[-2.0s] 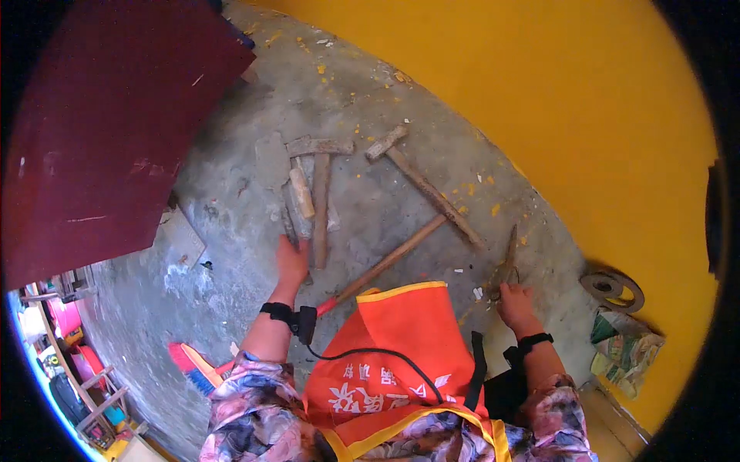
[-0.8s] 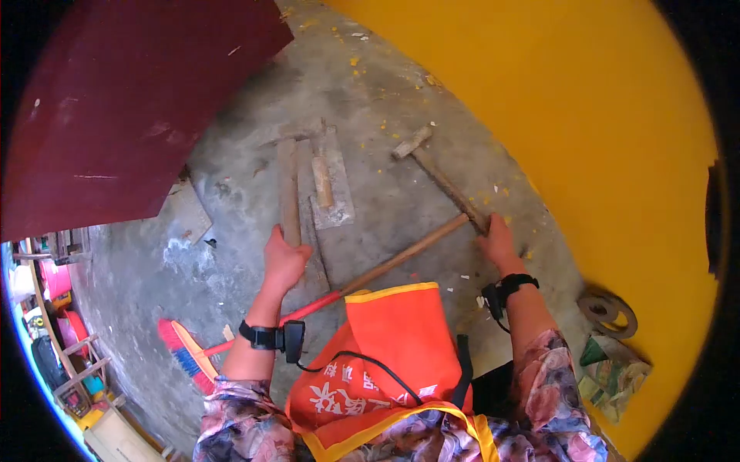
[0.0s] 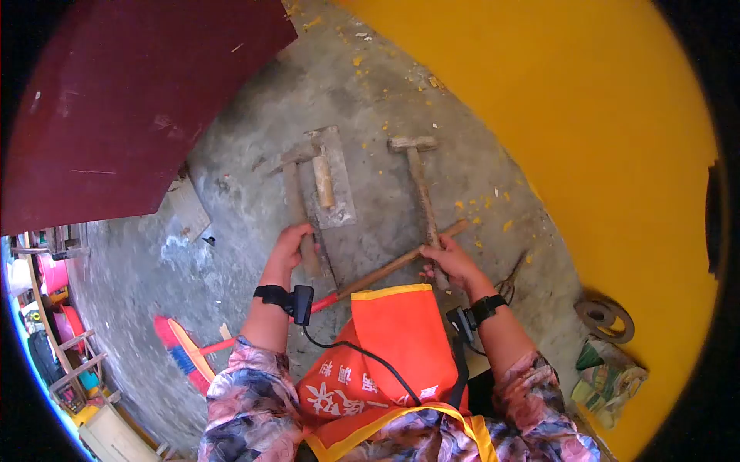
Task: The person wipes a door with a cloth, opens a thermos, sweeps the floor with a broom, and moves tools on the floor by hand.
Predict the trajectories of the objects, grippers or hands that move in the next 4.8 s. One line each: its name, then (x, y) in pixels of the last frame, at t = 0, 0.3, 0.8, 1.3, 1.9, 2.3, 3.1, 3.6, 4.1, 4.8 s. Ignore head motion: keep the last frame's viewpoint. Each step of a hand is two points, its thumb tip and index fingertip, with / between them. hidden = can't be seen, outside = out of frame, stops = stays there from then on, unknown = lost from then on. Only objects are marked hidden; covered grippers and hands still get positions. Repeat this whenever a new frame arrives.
pick-headed mason's hammer with wooden handle: (296, 201) (298, 194) (277, 197) (411, 190) (436, 203) (435, 205) (541, 308) (581, 404) (574, 416) (605, 378)
block-headed hammer with long wooden handle: (422, 199) (417, 194) (431, 195) (464, 227) (467, 228) (468, 228) (565, 383) (582, 433) (583, 437) (615, 403)
rectangular plastering trowel: (327, 179) (327, 179) (327, 179) (327, 179) (332, 173) (313, 184) (405, 183) (584, 321) (579, 338) (577, 342)
flat metal bricklaying cleaver: (320, 237) (318, 235) (305, 224) (444, 234) (467, 226) (467, 219) (570, 370) (581, 427) (576, 436) (603, 391)
left hand: (312, 227)/(312, 229) (323, 237)/(301, 229) (281, 216)/(294, 206) (429, 195)/(432, 205) (340, 179)/(317, 161) (305, 185)/(304, 180) (384, 186)/(382, 164) (569, 312)/(581, 303) (567, 332)/(575, 331) (543, 346)/(552, 339)
right hand: (422, 249)/(425, 244) (410, 252)/(416, 246) (428, 254)/(438, 248) (474, 237)/(450, 248) (460, 236)/(445, 235) (457, 242)/(443, 241) (560, 334)/(537, 337) (584, 412)/(572, 408) (573, 429)/(564, 428) (614, 383)/(610, 380)

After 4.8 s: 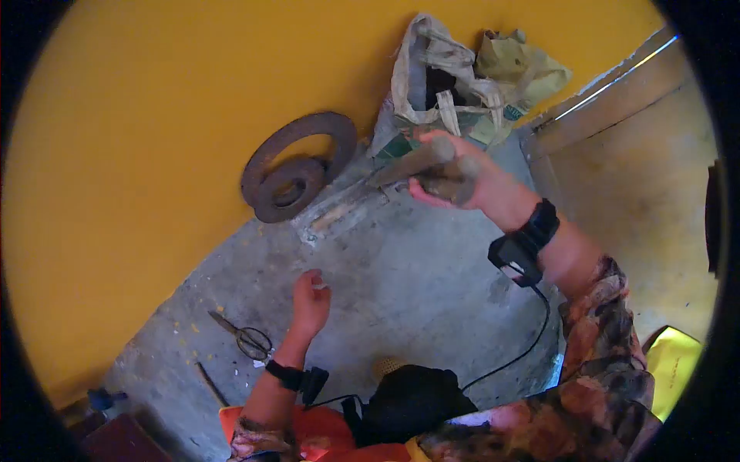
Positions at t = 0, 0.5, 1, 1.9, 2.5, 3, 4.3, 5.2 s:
pick-headed mason's hammer with wooden handle: (405, 165) (368, 137) (338, 134) (338, 134) (342, 126) (346, 139) stops
block-headed hammer with long wooden handle: (437, 182) (408, 109) (401, 107) (410, 126) (410, 126) (437, 172) (301, 230) (301, 230)
flat metal bricklaying cleaver: (425, 182) (389, 120) (323, 150) (311, 208) (289, 218) (339, 124) (306, 176) (306, 176)
large metal scissors: (244, 336) (244, 336) (244, 336) (244, 336) (244, 336) (244, 336) (244, 336) (288, 288)
left hand: (324, 291)/(317, 273) (330, 303)/(327, 290) (302, 321)/(301, 308) (246, 227)/(254, 228) (253, 223)/(255, 221) (333, 118)/(320, 116) (193, 404)/(192, 399) (238, 364)/(237, 359)
right hand: (425, 134)/(411, 153) (400, 74)/(390, 77) (388, 123)/(408, 104) (375, 180)/(407, 136) (338, 137)/(355, 119) (414, 196)/(421, 175) (309, 277)/(301, 268) (308, 272)/(312, 268)

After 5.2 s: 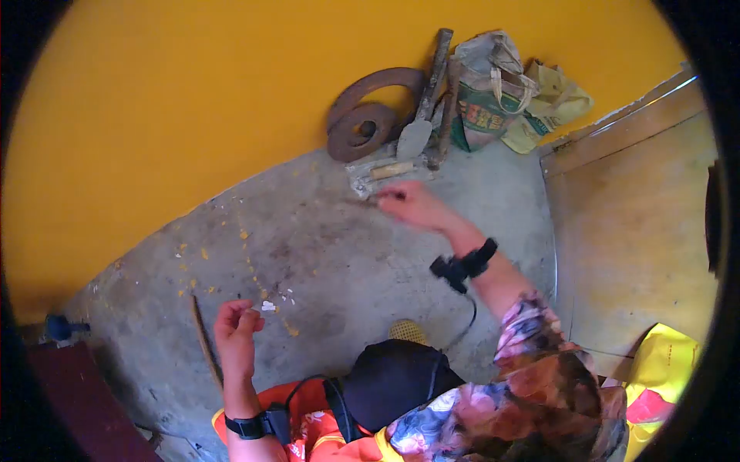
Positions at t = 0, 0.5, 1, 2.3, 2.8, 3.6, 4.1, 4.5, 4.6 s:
large metal scissors: (376, 199) (372, 128) (386, 140) hidden hidden hidden hidden hidden hidden
red broom with wooden handle: (208, 349) (208, 349) (208, 349) (157, 419) (121, 459) hidden hidden hidden hidden
left hand: (249, 311)/(248, 305) (266, 313)/(266, 307) (235, 317)/(236, 305) (133, 397)/(124, 389) unknown
right hand: (382, 201)/(383, 200) (373, 126)/(378, 126) (390, 118)/(392, 114) unknown

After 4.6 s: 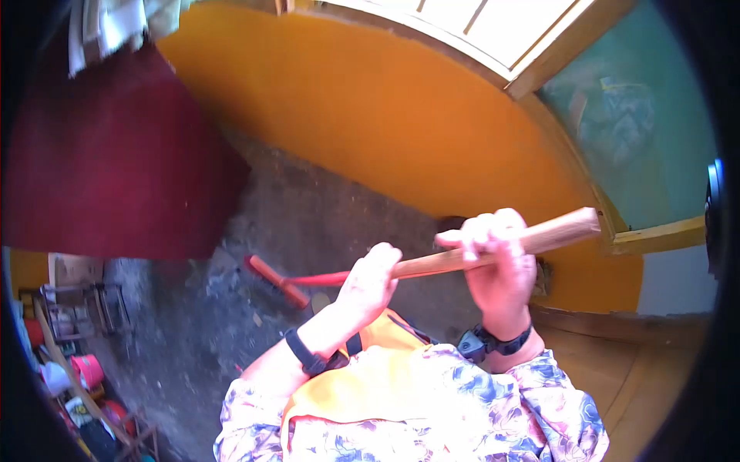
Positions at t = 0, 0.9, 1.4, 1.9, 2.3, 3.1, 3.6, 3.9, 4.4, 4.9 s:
red broom with wooden handle: (376, 274) (495, 229) (499, 228) (437, 257) (401, 251) (352, 301) (291, 359) (297, 354) (259, 370) (257, 280)
left hand: (393, 278)/(397, 259) (264, 296)/(258, 285) (262, 301)/(256, 291) (353, 296)/(343, 248) (368, 259)/(371, 275) (324, 374)/(322, 377) outside (281, 434)/(279, 436) outside (213, 355)/(211, 359)
right hand: (500, 231)/(497, 237) (546, 197)/(542, 216) (540, 197)/(540, 216) (422, 248)/(431, 250) (371, 254)/(379, 255) (334, 316)/(344, 312) (284, 387)/(288, 378) (294, 360)/(298, 354) (262, 391)/(263, 382) (261, 308)/(256, 306)

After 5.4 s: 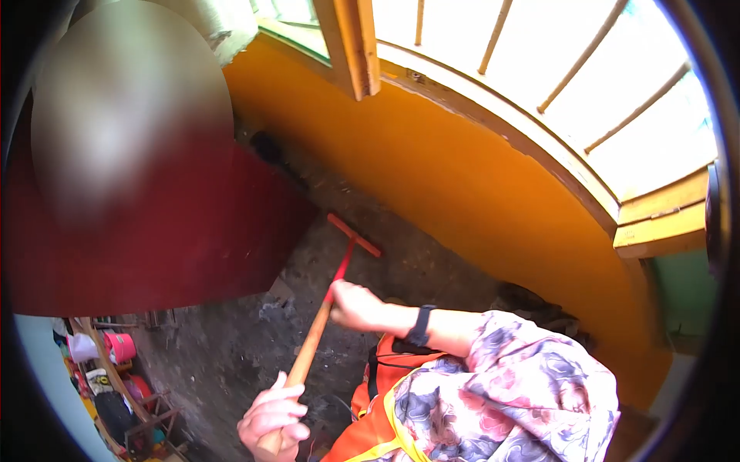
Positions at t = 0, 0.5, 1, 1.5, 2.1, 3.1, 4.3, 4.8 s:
red broom with wooden handle: (326, 310) (338, 223) (326, 184) (289, 160) (294, 157) (315, 165) (381, 222) (383, 218)
left hand: (303, 429)/(298, 415) (397, 315)/(383, 304) (335, 315)/(322, 301) (345, 334)/(336, 327) (340, 346)/(336, 341) (329, 339)/(327, 333) (335, 333)/(335, 327) (331, 351)/(330, 346)
right hand: (331, 308)/(338, 301) (325, 232)/(329, 243) (362, 226)/(361, 221) (332, 197)/(335, 195) (338, 185)/(332, 180) (381, 198)/(372, 185) (485, 281)/(477, 263) (455, 260)/(449, 246)

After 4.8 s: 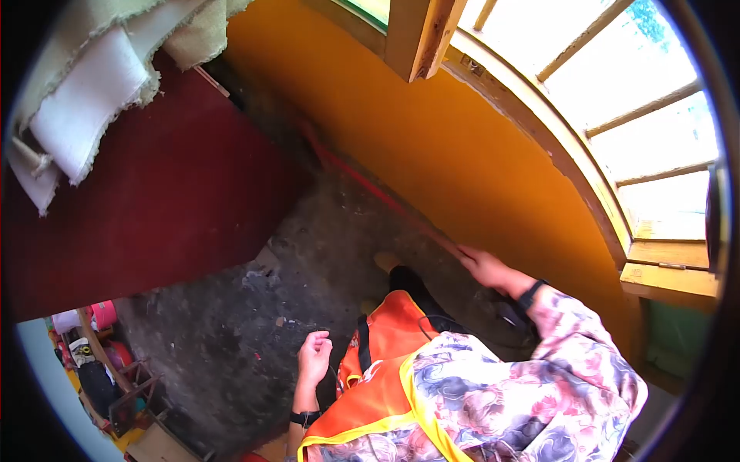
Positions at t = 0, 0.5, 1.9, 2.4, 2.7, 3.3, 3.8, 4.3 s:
red broom with wooden handle: (393, 204) (372, 188) (364, 286) (316, 322) (306, 357) (339, 311) (347, 299) (333, 337)
left hand: (327, 341)/(325, 335) (340, 340)/(337, 333) (365, 362)/(360, 344) (345, 395)/(333, 391) (346, 453)/(336, 448) (344, 406)/(339, 400) (353, 390)/(348, 389) (321, 433)/(319, 431)
right hand: (464, 259)/(459, 243) (427, 237)/(422, 225) (392, 314)/(389, 313) (315, 319)/(313, 318) (303, 362)/(305, 361) (332, 305)/(332, 306) (336, 291)/(339, 292) (318, 325)/(321, 328)

